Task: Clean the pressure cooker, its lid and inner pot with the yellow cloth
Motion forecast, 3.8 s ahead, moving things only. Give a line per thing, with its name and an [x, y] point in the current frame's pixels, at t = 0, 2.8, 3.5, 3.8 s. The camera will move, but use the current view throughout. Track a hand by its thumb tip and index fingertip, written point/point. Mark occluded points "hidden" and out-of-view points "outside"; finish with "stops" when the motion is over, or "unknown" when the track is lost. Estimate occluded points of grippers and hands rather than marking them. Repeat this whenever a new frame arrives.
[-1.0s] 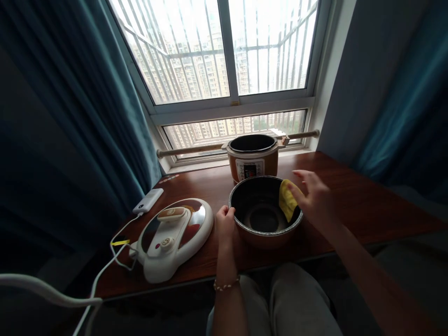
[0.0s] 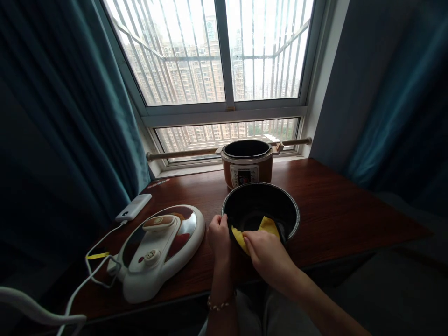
yellow cloth with dark backing: [258, 233] [260, 207] [253, 237] [253, 237]
right hand: [248, 238]/[246, 247] [263, 209]/[261, 212] [277, 198]/[274, 194] [289, 207]/[295, 200]

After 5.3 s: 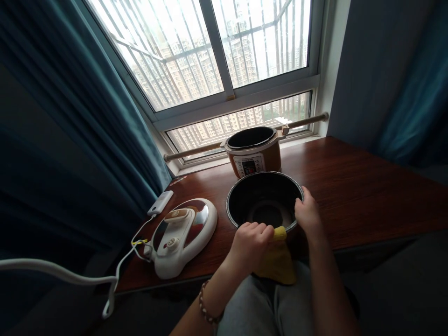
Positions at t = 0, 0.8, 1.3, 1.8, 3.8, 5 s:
yellow cloth with dark backing: [277, 258] [248, 179] [255, 187] [262, 225] [272, 225] [254, 180]
left hand: [279, 241]/[269, 239] [247, 183]/[248, 183] [251, 191]/[257, 194] [254, 234]/[254, 237] [264, 235]/[272, 241] [247, 179]/[247, 177]

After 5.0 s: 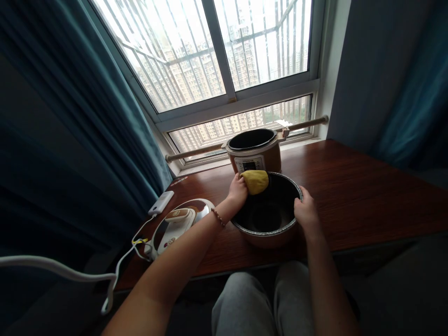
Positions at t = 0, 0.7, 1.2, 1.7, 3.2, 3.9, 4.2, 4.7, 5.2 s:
golden inner pot with black interior: [266, 209] [263, 209] [261, 209] [247, 202] [263, 199] stops
yellow cloth with dark backing: [255, 181] [235, 181] [349, 198] [319, 195] hidden [290, 187] [283, 189] [269, 191] [272, 187]
left hand: [248, 179]/[248, 177] [246, 191]/[252, 190] [312, 221]/[301, 202] [273, 201]/[275, 204] [240, 213]/[241, 211] [240, 214]/[242, 213] stops
right hand: [297, 198]/[297, 185] [298, 187]/[300, 178] [396, 210]/[390, 186] [336, 192]/[327, 186] unknown

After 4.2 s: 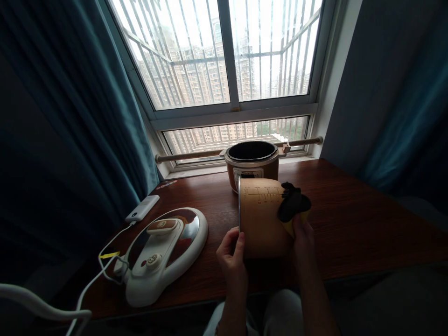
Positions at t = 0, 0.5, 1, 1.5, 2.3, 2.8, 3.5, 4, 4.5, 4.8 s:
golden inner pot with black interior: [266, 218] [264, 217] [263, 218] [264, 220] [267, 229] [267, 230] [271, 232] stops
yellow cloth with dark backing: [288, 209] [276, 212] [279, 208] [277, 210] [282, 223] [288, 214] [300, 231] [302, 232] [293, 220] [293, 220]
left hand: [241, 234]/[242, 233] [241, 235]/[242, 232] [243, 236]/[243, 234] [243, 240]/[243, 237] [260, 283]/[262, 275] [257, 284]/[260, 274] [259, 282]/[266, 267] [264, 292]/[270, 277] [258, 292]/[264, 278] [258, 292]/[264, 279]

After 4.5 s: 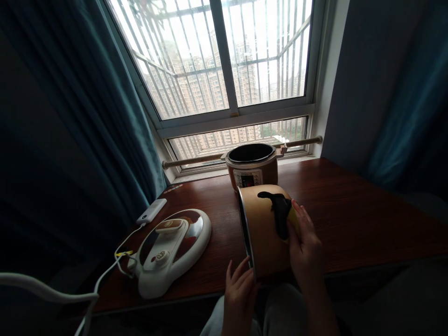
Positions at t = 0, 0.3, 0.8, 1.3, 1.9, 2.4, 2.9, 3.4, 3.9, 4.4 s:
yellow cloth with dark backing: [283, 214] [284, 214] [284, 214] [284, 215] [292, 214] [298, 214] [302, 214] [301, 214] [297, 225] [295, 222]
left hand: [256, 283]/[261, 270] [256, 283]/[261, 271] [259, 288]/[261, 268] [256, 276]/[261, 260] [263, 292]/[269, 275] [262, 292]/[267, 281] [254, 284]/[262, 275] [259, 280]/[265, 264] [262, 288]/[267, 274] [250, 289]/[261, 275]
right hand: [291, 225]/[292, 204] [291, 225]/[292, 203] [291, 225]/[291, 204] [289, 227]/[287, 206] [296, 226]/[296, 206] [298, 226]/[299, 208] [303, 223]/[303, 211] [304, 223]/[302, 214] [286, 233]/[281, 214] [294, 234]/[293, 214]

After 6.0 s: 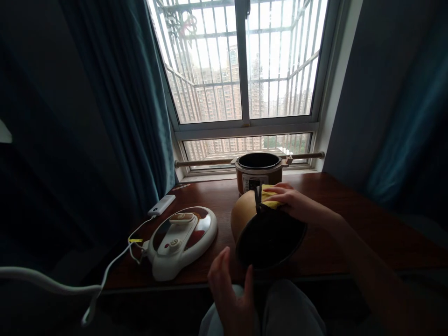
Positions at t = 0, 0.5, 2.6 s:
golden inner pot with black interior: [267, 229] [271, 226] [264, 211]
yellow cloth with dark backing: [272, 197] [261, 190] [240, 227]
left hand: [249, 266]/[233, 250] [257, 216]/[255, 199] [250, 231]/[236, 218]
right hand: [280, 204]/[263, 202] [278, 193]/[269, 198] [284, 193]/[283, 193]

